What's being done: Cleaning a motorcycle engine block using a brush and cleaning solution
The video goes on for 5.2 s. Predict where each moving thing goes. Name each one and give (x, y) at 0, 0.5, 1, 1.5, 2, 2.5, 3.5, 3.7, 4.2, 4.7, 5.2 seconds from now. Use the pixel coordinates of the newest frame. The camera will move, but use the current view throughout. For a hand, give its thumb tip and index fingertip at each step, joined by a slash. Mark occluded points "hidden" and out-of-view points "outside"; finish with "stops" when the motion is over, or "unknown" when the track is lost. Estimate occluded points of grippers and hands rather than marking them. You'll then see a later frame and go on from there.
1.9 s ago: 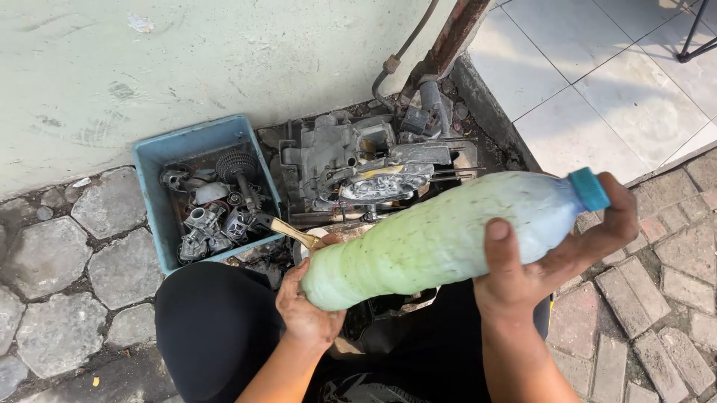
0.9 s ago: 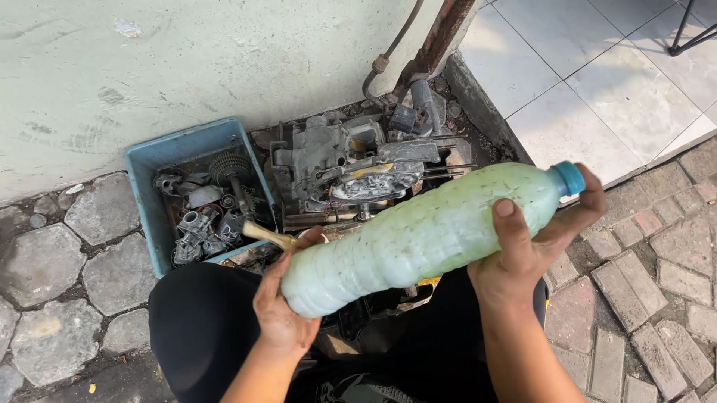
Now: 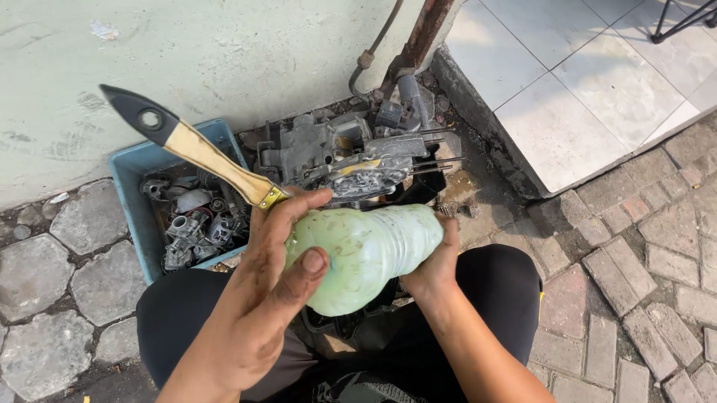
plastic bottle of green liquid with blue cap: (375, 249) (371, 230) (354, 258) (385, 261) (371, 241) (352, 260) (382, 232) (397, 214) (358, 238) (373, 237) (383, 219)
wooden paintbrush with black tip: (218, 165) (216, 207) (301, 243) (250, 174) (213, 190) (300, 242) (219, 188) (238, 221) (295, 239) (218, 162) (211, 216)
left hand: (316, 249)/(334, 197) (243, 227)/(277, 212) (299, 257)/(332, 242) (335, 295)/(343, 226) (243, 245)/(288, 218) (293, 255)/(327, 242) (291, 252)/(315, 199) (257, 232)/(299, 217) (288, 244)/(338, 229) (234, 257)/(295, 196) (193, 253)/(273, 213)
right hand: (437, 215)/(414, 218) (471, 192)/(495, 193) (322, 295)/(396, 218) (485, 223)/(452, 203) (473, 205)/(451, 192) (327, 279)/(384, 219) (455, 205)/(433, 206) (497, 166)/(534, 156) (352, 265)/(430, 196) (437, 208)/(411, 206) (491, 183)/(516, 177)

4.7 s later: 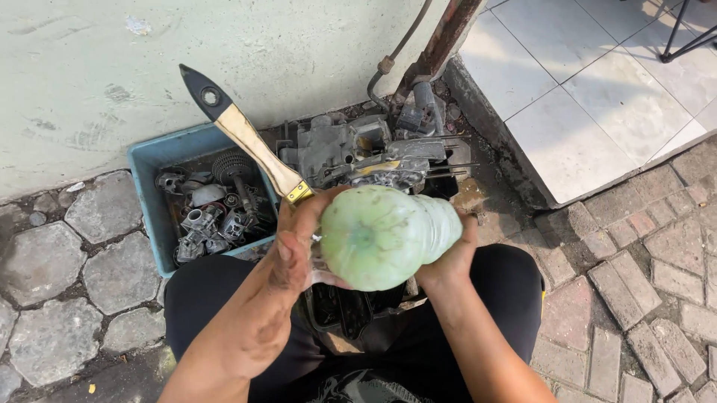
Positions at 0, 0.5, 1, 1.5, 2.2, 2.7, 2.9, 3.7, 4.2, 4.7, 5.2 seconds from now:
plastic bottle of green liquid with blue cap: (398, 233) (412, 215) (396, 255) (396, 230) (438, 223) (399, 246) (386, 262) (384, 272) (384, 266) (377, 268) (385, 267)
wooden paintbrush with black tip: (260, 151) (248, 203) (312, 234) (244, 167) (317, 224) (349, 254) (355, 260) (355, 249) (356, 241) (346, 241) (355, 241)
left hand: (275, 240)/(324, 189) (233, 236)/(303, 204) (295, 243)/(354, 229) (239, 247)/(329, 181) (334, 244)/(336, 234) (366, 271)/(376, 278) (370, 276)/(386, 276) (364, 273)/(374, 269) (369, 263)/(378, 261) (365, 266)/(373, 268) (369, 261)/(379, 259)
right hand: (459, 208)/(432, 206) (518, 185)/(540, 181) (409, 292)/(507, 240) (455, 214)/(428, 211) (511, 168)/(558, 140) (382, 241)/(413, 211) (366, 261)/(390, 227) (361, 257)/(379, 240) (367, 250)/(385, 236) (358, 254)/(374, 239) (366, 252)/(383, 241)

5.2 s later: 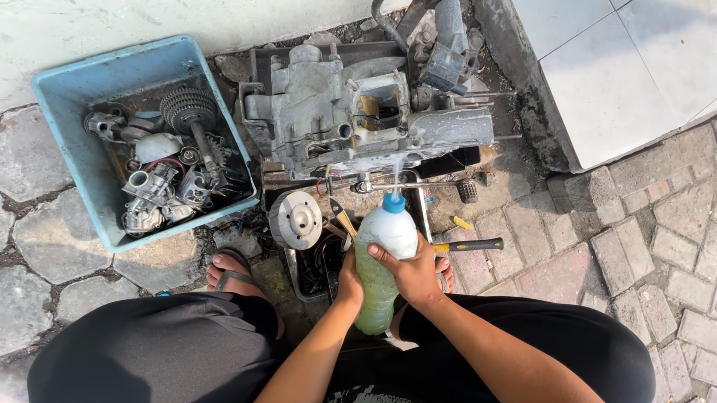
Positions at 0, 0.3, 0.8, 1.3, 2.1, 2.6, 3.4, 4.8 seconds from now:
plastic bottle of green liquid with blue cap: (383, 263) (389, 262) (385, 266) (366, 266) (343, 266) (363, 269) (396, 248) (390, 244)
wooden paintbrush with black tip: (347, 225) (357, 224) (350, 230) (326, 233) (302, 235) (321, 240) (359, 209) (344, 208)
left hand: (364, 250)/(375, 248) (369, 247)/(381, 245) (379, 252)/(380, 246) (347, 255)/(354, 244) (320, 256)/(332, 259) (344, 257)/(359, 253) (375, 238)/(385, 230) (361, 244)/(366, 228)
right hand: (362, 251)/(383, 232) (375, 239)/(392, 228) (365, 238)/(384, 228) (343, 237)/(360, 228) (307, 250)/(334, 244) (336, 243)/(355, 239) (382, 238)/(402, 234) (370, 235)/(385, 228)

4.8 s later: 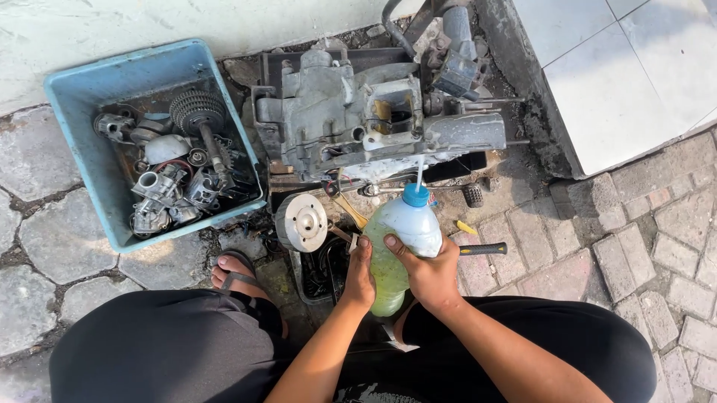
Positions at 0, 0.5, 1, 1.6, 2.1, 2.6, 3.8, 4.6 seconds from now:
plastic bottle of green liquid with blue cap: (398, 246) (409, 250) (378, 261) (412, 253) (449, 271) (479, 303) (560, 167) (513, 138)
wooden paintbrush with black tip: (351, 210) (363, 213) (332, 226) (363, 215) (410, 209) (448, 221) (381, 214) (355, 211)
left hand: (368, 246)/(372, 230) (398, 243)/(396, 221) (340, 261)/(354, 248) (382, 241)/(411, 241) (412, 267)/(408, 239) (438, 265)/(460, 253) (416, 239)/(435, 232) (388, 237)/(404, 228)
right hand: (381, 236)/(396, 230) (393, 234)/(408, 234) (355, 247)/(371, 242) (400, 250)/(422, 222) (448, 267)/(457, 239) (494, 261)/(515, 270) (615, 125)/(624, 143) (548, 111)/(548, 117)

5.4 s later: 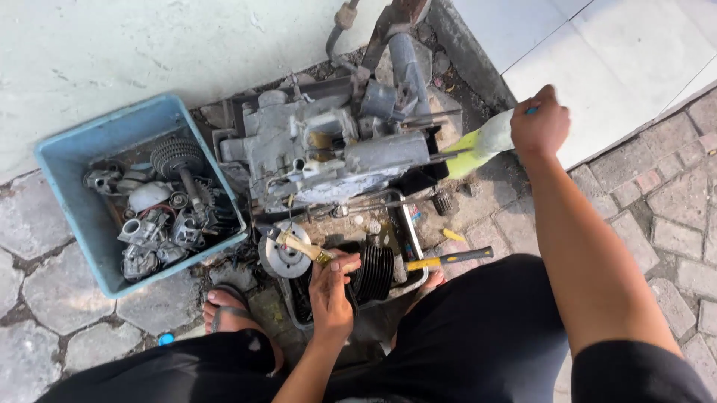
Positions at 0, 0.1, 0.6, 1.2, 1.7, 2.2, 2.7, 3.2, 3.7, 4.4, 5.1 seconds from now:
plastic bottle of green liquid with blue cap: (482, 143) (475, 156) (465, 154) (458, 146) stops
wooden paintbrush with black tip: (303, 247) (302, 250) (307, 272) (416, 260) (391, 256) (399, 219) (399, 214) (359, 235) (306, 252) (310, 254) (324, 219)
left hand: (334, 268)/(359, 258) (335, 275)/(364, 267) (349, 324)/(366, 325) (352, 314)/(351, 294) (262, 223)/(254, 178) (275, 212)/(283, 186) (266, 205)/(279, 184) (265, 203)/(280, 186) (259, 211)/(270, 198) (256, 206)/(271, 183) (258, 206)/(281, 183)
right hand: (534, 106)/(536, 108) (513, 125)/(516, 134) (468, 129)/(493, 125) (352, 293)/(341, 267) (367, 256)/(360, 249) (383, 216)/(390, 216) (392, 214)/(393, 216) (355, 235)/(362, 245) (302, 252)/(307, 255) (306, 254)/(310, 260) (324, 241)/(328, 236)

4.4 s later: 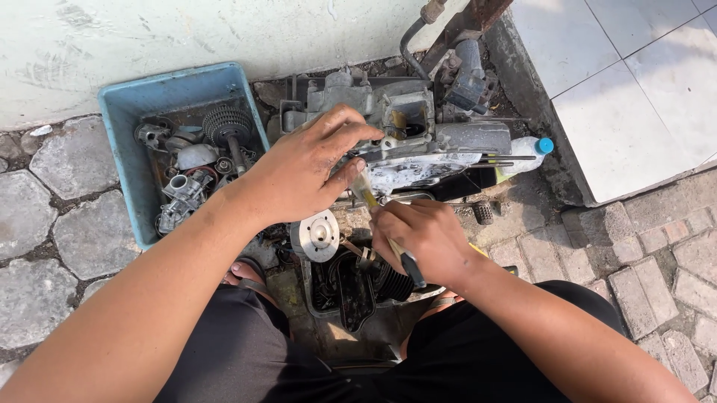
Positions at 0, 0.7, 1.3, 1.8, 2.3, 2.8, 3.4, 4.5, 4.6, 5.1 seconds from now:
wooden paintbrush with black tip: (383, 224) (386, 198) (420, 204) (402, 199) (363, 229) (411, 206) (399, 217) (436, 210) (428, 222) (480, 212)
left hand: (359, 161)/(376, 142) (363, 160)/(382, 145) (364, 161)/(376, 152) (368, 155)/(381, 147) (376, 162)/(386, 142) (367, 169)/(374, 150) (364, 167)/(374, 148) (364, 173)/(373, 150) (365, 172)/(374, 147) (364, 165)/(377, 146)
right hand: (379, 224)/(383, 230) (383, 220)/(387, 216) (421, 218)/(419, 212) (409, 220)/(400, 208) (356, 231)/(359, 226) (413, 221)/(409, 203) (398, 229)/(403, 223) (429, 201)/(436, 203) (421, 220)/(421, 214) (471, 216)/(473, 218)

